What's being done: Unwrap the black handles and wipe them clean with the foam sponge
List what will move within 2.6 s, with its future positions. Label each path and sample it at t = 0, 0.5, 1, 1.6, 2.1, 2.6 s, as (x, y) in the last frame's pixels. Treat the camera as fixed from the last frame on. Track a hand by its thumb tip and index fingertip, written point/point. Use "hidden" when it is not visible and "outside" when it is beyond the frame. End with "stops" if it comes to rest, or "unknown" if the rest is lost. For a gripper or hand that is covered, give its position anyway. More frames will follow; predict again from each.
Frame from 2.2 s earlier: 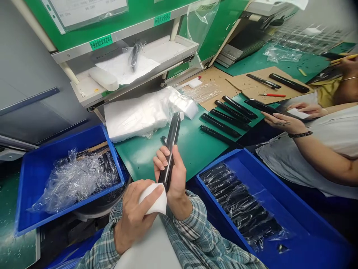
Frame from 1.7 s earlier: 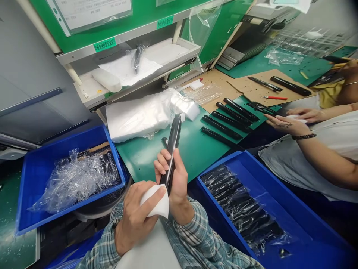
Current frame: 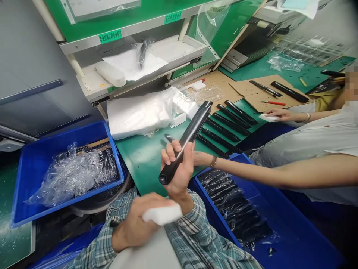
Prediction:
white foam sponge: (163, 214) (157, 193) (151, 201) (154, 215) (141, 195) (141, 185)
glossy black handle: (186, 143) (180, 146) (173, 154) (175, 154) (175, 154) (193, 146)
left hand: (164, 221)/(174, 204) (160, 195)/(168, 181) (155, 209)/(158, 187) (151, 209)/(162, 197) (138, 194)/(146, 183) (138, 186)/(144, 176)
right hand: (189, 138)/(187, 147) (186, 140)/(183, 151) (176, 142)/(179, 153) (178, 144)/(179, 154) (175, 149)/(171, 149) (192, 150)/(194, 147)

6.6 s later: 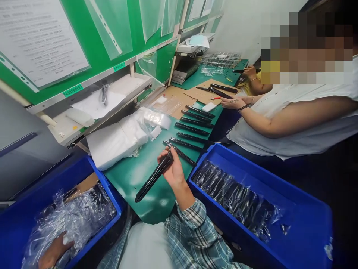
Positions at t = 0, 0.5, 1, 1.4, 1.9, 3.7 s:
white foam sponge: hidden (118, 228) (128, 238) (133, 239) (132, 243) (115, 198)
glossy black handle: (154, 177) (136, 188) (138, 193) (137, 193) (137, 194) (134, 210)
right hand: (170, 146)/(168, 148) (149, 148)/(141, 150) (141, 162)/(132, 161) (137, 165)/(127, 165) (136, 167)/(128, 165) (126, 182)/(119, 174)

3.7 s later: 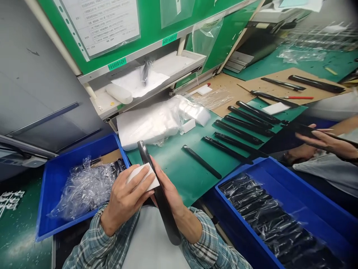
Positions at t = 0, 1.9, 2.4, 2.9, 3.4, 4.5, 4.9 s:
white foam sponge: (144, 177) (126, 172) (154, 186) (159, 204) (164, 221) (139, 170) (149, 208)
glossy black handle: (159, 194) (164, 198) (163, 197) (163, 195) (162, 194) (163, 200) (170, 190)
left hand: (150, 189)/(152, 177) (130, 177)/(126, 162) (155, 190)/(160, 180) (159, 204)/(165, 195) (161, 215)/(166, 203) (150, 189)/(154, 180) (148, 226)/(150, 200)

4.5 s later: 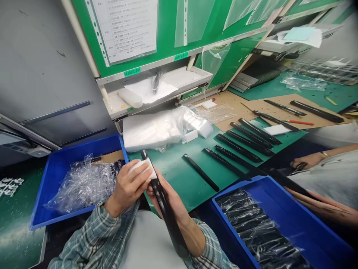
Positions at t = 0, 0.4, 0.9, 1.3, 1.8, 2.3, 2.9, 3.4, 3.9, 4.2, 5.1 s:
white foam sponge: (143, 170) (150, 204) (151, 204) (162, 193) (164, 203) (157, 209) (162, 205) (160, 207) (162, 208) (160, 217) (150, 204)
glossy black handle: (162, 200) (170, 192) (173, 178) (168, 168) (179, 161) (181, 164) (179, 162) stops
left hand: (151, 188)/(157, 180) (147, 220)/(151, 197) (155, 215)/(152, 187) (166, 202)/(160, 180) (164, 207)/(170, 192) (158, 216)/(163, 196) (156, 202)/(169, 195) (155, 205)/(168, 199) (156, 208)/(167, 200) (156, 213)/(168, 203) (150, 207)/(154, 191)
right hand: (159, 175)/(152, 171) (167, 165)/(162, 165) (172, 156)/(168, 154) (170, 157)/(163, 156) (182, 154)/(178, 163) (186, 155)/(183, 154) (185, 154)/(177, 167) (185, 156)/(176, 167) (184, 156)/(176, 169) (187, 156)/(177, 170) (180, 152)/(175, 160)

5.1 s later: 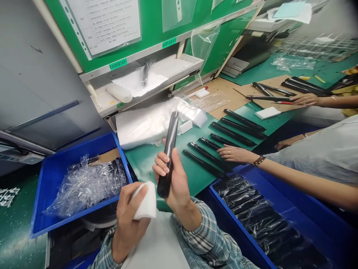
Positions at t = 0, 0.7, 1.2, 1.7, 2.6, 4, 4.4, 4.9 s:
white foam sponge: (145, 200) (158, 201) (154, 201) (162, 198) (158, 197) (141, 188) (152, 198) (147, 198)
glossy black handle: (168, 155) (178, 152) (173, 156) (189, 147) (174, 153) (168, 159) (170, 159) (182, 149)
left hand: (145, 203)/(148, 187) (156, 202)/(166, 188) (153, 204)/(156, 187) (161, 200)/(167, 184) (157, 198)/(165, 187) (140, 195)/(139, 173) (157, 209)/(154, 186) (141, 195)/(157, 190)
right hand: (171, 144)/(167, 152) (181, 148)/(174, 160) (175, 146)/(174, 146) (195, 146)/(180, 159) (178, 147)/(174, 160) (170, 151)/(169, 149) (172, 148)/(171, 150) (185, 145)/(180, 156)

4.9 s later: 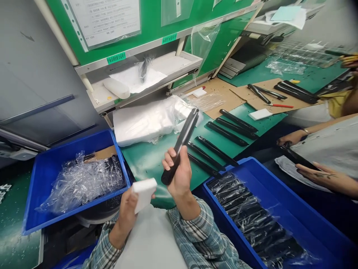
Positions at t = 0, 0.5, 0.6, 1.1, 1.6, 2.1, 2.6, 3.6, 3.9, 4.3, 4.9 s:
white foam sponge: (144, 194) (140, 186) (140, 190) (141, 196) (144, 191) (153, 192) (152, 196) (151, 198) (153, 203) (149, 199) (158, 201)
glossy black handle: (180, 146) (167, 152) (165, 149) (160, 150) (158, 155) (163, 150) (163, 151) (164, 149) (163, 151) (164, 155) (177, 148)
left hand: (137, 191)/(153, 186) (131, 175)/(148, 171) (134, 182)/(147, 169) (141, 184)/(137, 183) (149, 203)/(142, 185) (157, 198)/(161, 184) (154, 201)/(160, 185) (156, 209)/(159, 188) (158, 210)/(160, 189) (155, 207)/(149, 184) (157, 207)/(166, 189)
right hand: (184, 143)/(177, 154) (169, 147)/(167, 150) (168, 146)/(165, 148) (165, 148)/(155, 153) (159, 148)/(159, 154) (169, 146)/(159, 155) (173, 146)/(160, 156) (168, 146)/(160, 156) (167, 147)/(160, 157) (167, 147)/(164, 153) (182, 147)/(172, 152)

